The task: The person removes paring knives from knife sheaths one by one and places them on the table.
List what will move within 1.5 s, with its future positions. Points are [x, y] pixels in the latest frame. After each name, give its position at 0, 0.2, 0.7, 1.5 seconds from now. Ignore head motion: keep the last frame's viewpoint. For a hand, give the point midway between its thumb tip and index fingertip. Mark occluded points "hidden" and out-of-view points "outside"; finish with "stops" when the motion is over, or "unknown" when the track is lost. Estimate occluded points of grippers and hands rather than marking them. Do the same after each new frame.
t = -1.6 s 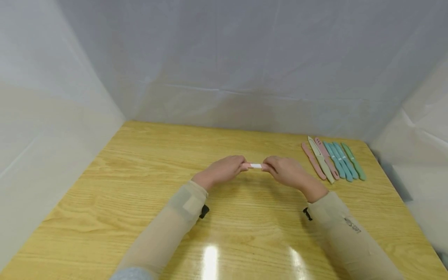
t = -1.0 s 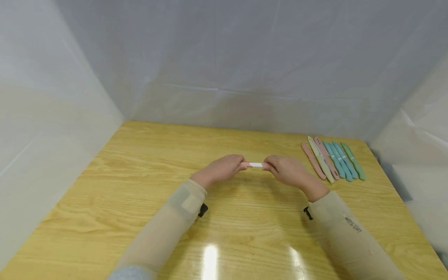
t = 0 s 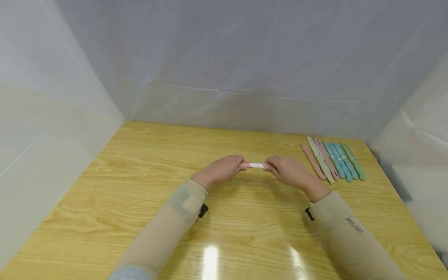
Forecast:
pink-handled paring knife with white blade: [265, 166] [265, 166] [265, 166] [268, 157]
pink knife sheath: [244, 165] [243, 165] [242, 165] [214, 152]
left hand: [241, 167] [241, 167] [239, 167] [210, 154]

